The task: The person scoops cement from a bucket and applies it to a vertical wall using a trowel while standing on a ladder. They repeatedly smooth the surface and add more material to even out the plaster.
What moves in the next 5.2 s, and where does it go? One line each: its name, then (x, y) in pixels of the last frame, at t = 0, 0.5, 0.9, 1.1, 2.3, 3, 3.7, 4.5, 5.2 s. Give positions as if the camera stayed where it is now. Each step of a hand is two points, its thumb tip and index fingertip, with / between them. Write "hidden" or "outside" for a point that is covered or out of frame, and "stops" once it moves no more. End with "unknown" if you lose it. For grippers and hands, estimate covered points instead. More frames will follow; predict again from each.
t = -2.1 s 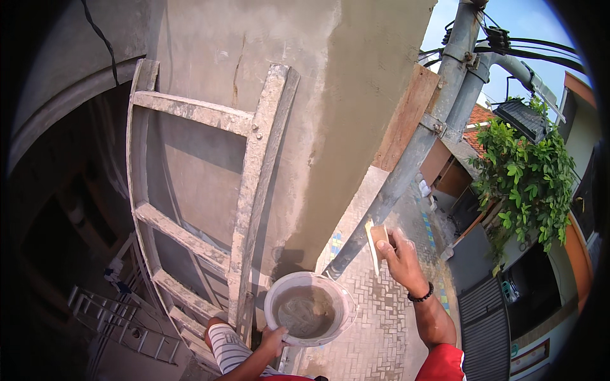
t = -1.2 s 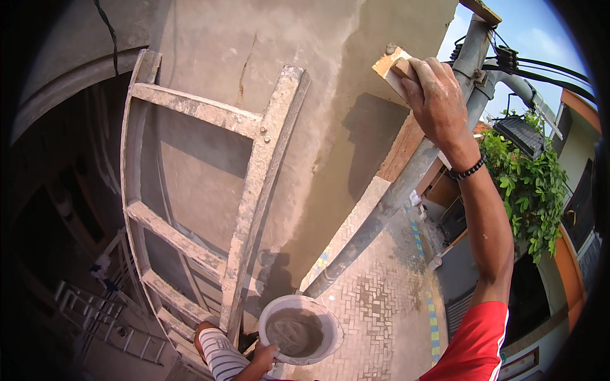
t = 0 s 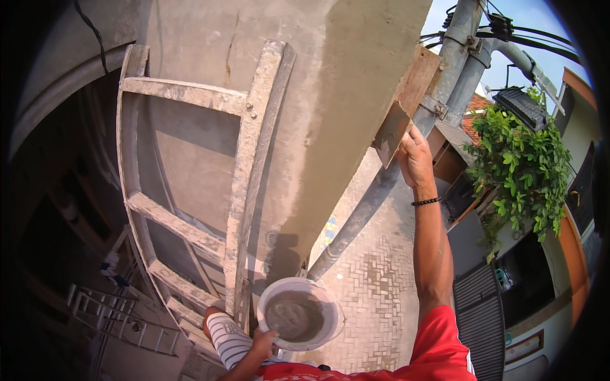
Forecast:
wooden plastering trowel: (392, 133) (382, 159) (403, 72) (402, 19) (414, 4) (444, 79) (411, 80) (349, 75) (375, 62)
right hand: (404, 130)/(395, 117) (396, 156)/(383, 139) (412, 77)/(412, 63) (413, 28)/(414, 17) (422, 11)/(425, 7) (455, 77)/(444, 63) (424, 80)/(410, 63) (367, 80)/(367, 60) (390, 83)/(385, 65)

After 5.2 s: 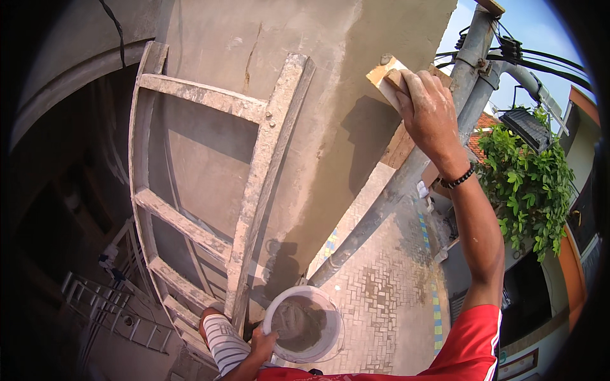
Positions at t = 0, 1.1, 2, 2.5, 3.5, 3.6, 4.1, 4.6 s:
white plastic cement bucket: (302, 324) (296, 307) (317, 303) (318, 309) (320, 318) (319, 314) (308, 299) (307, 299)
wooden plastering trowel: (391, 81) (322, 308) (300, 288) (293, 301) hidden hidden (329, 306) (386, 232)
left hand: (277, 334)/(275, 326) (268, 315)/(268, 297) (288, 307)/(291, 299) (288, 307)/(293, 299) (303, 308)/(313, 291) (305, 306)/(314, 289) (277, 299)/(281, 285) (276, 299)/(279, 284)
right hand: (404, 103)/(400, 85) (328, 306)/(324, 294) (302, 280)/(302, 275) (295, 296)/(298, 291) (307, 310)/(303, 302) (310, 314)/(306, 307) (337, 301)/(327, 292) (398, 229)/(389, 202)

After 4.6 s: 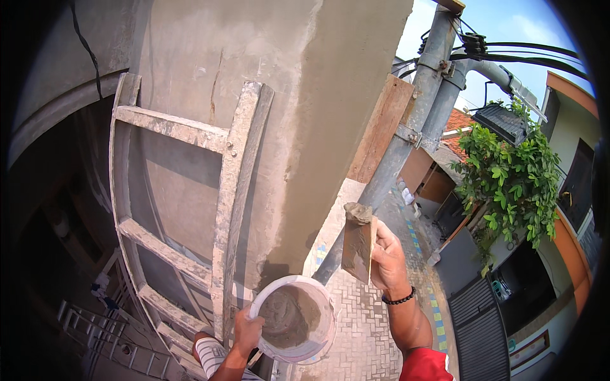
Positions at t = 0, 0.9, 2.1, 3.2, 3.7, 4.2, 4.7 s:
white plastic cement bucket: (292, 318) (300, 322) (312, 327) (305, 338) (304, 342) (299, 347) (298, 348)
wooden plastering trowel: (358, 248) (383, 36) (427, 9) (389, 25) (328, 133) (341, 117) (354, 87)
left hand: (261, 321)/(263, 306) (270, 328)/(272, 319) (284, 333)/(284, 325) (276, 336)/(278, 330) (282, 339)/(282, 327) (276, 347)/(277, 335) (277, 344)/(277, 332)
right hand: (368, 244)/(359, 218) (405, 44)/(391, 24) (437, 12)/outside (400, 26)/(398, 9) (344, 140)/(333, 125) (358, 130)/(351, 113) (370, 93)/(367, 73)

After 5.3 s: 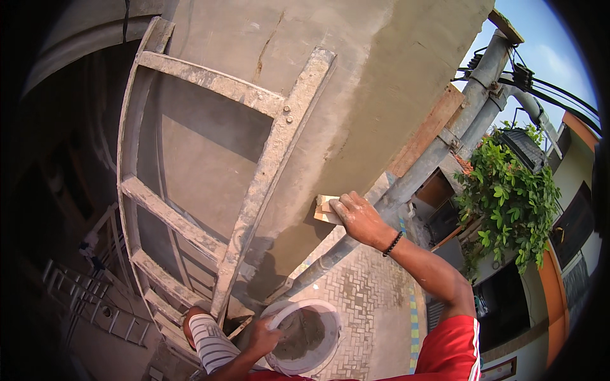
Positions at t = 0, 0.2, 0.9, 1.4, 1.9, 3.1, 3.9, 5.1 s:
white plastic cement bucket: (300, 338) (293, 337) (295, 338) (300, 337) (292, 337) (288, 340) (288, 337) (287, 333)
wooden plastering trowel: (329, 210) (399, 101) (314, 230) (348, 144) (349, 147) (341, 151) (331, 170) (326, 205)
left hand: (279, 331)/(283, 317) (271, 332)/(273, 319) (274, 334)/(275, 319) (279, 333)/(281, 322) (272, 332)/(273, 319) (268, 334)/(270, 321) (267, 335)/(270, 322) (263, 332)/(265, 318)
right hand: (343, 211)/(335, 197) (411, 109)/(413, 89) (330, 232)/(319, 219) (354, 160)/(355, 164) (353, 162)/(345, 162) (355, 163)/(349, 145) (344, 183)/(336, 166) (334, 217)/(327, 204)

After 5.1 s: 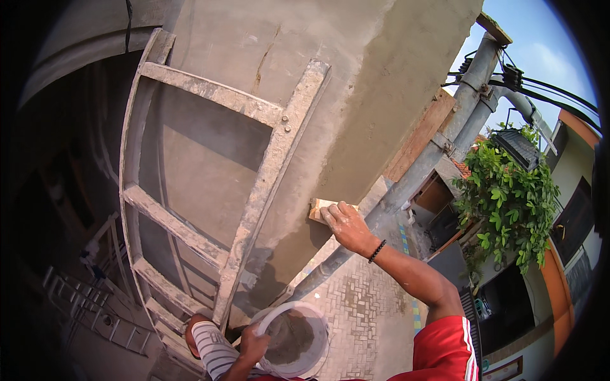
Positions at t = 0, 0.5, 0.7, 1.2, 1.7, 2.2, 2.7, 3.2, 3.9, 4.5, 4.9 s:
white plastic cement bucket: (289, 339) (284, 340) (288, 340) (276, 339) (279, 321) (289, 317) (289, 322) (299, 321) (289, 330) (286, 322) (296, 320)
wooden plastering trowel: (325, 211) (428, 90) (354, 160) (356, 223) (438, 68) (381, 119) (381, 81) (460, 25) (388, 154) (424, 48) (335, 65)
left hand: (265, 338)/(267, 324) (261, 339)/(263, 323) (263, 339)/(264, 324) (247, 338)/(250, 323) (248, 327)/(246, 322) (257, 325)/(258, 318) (262, 324)/(263, 313) (271, 310)/(276, 293) (256, 323)/(259, 307) (252, 323)/(252, 309) (265, 321)/(265, 307)
right hand: (332, 223)/(326, 210) (436, 94)/(437, 78) (366, 168)/(362, 153) (364, 225)/(355, 214) (446, 75)/(451, 60) (397, 125)/(390, 111) (392, 87)/(390, 80) (469, 27)/(472, 16) (393, 152)/(390, 137) (432, 51)/(439, 41) (343, 67)/(352, 61)

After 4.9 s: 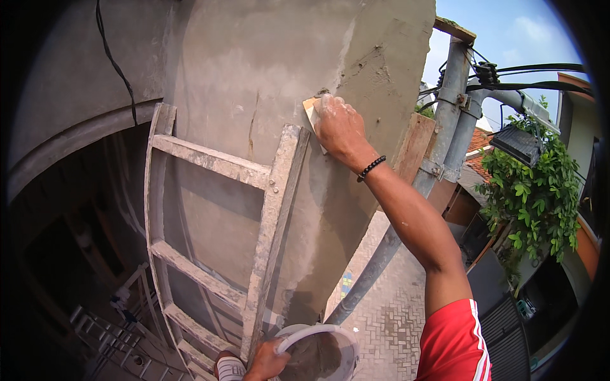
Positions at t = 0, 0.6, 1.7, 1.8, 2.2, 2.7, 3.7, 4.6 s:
white plastic cement bucket: (315, 353) (317, 358) (299, 365) (297, 365) (310, 366) (312, 367) (299, 370) (281, 370)
wooden plastering trowel: (315, 118) (352, 120) (327, 277) (340, 258) (376, 156) (408, 134) (367, 159) (329, 302)
left hand: (286, 355)/(286, 342) (292, 355)/(297, 339) (270, 364)/(271, 345) (269, 364)/(269, 346) (284, 366)/(285, 352) (288, 364)/(292, 349) (266, 370)/(269, 361) (248, 369)/(249, 354)
right hand: (323, 118)/(330, 110) (366, 124)/(359, 113) (333, 275)/(330, 266) (342, 257)/(340, 248) (387, 164)/(377, 161) (419, 138)/(420, 121) (361, 167)/(359, 160) (336, 301)/(330, 296)

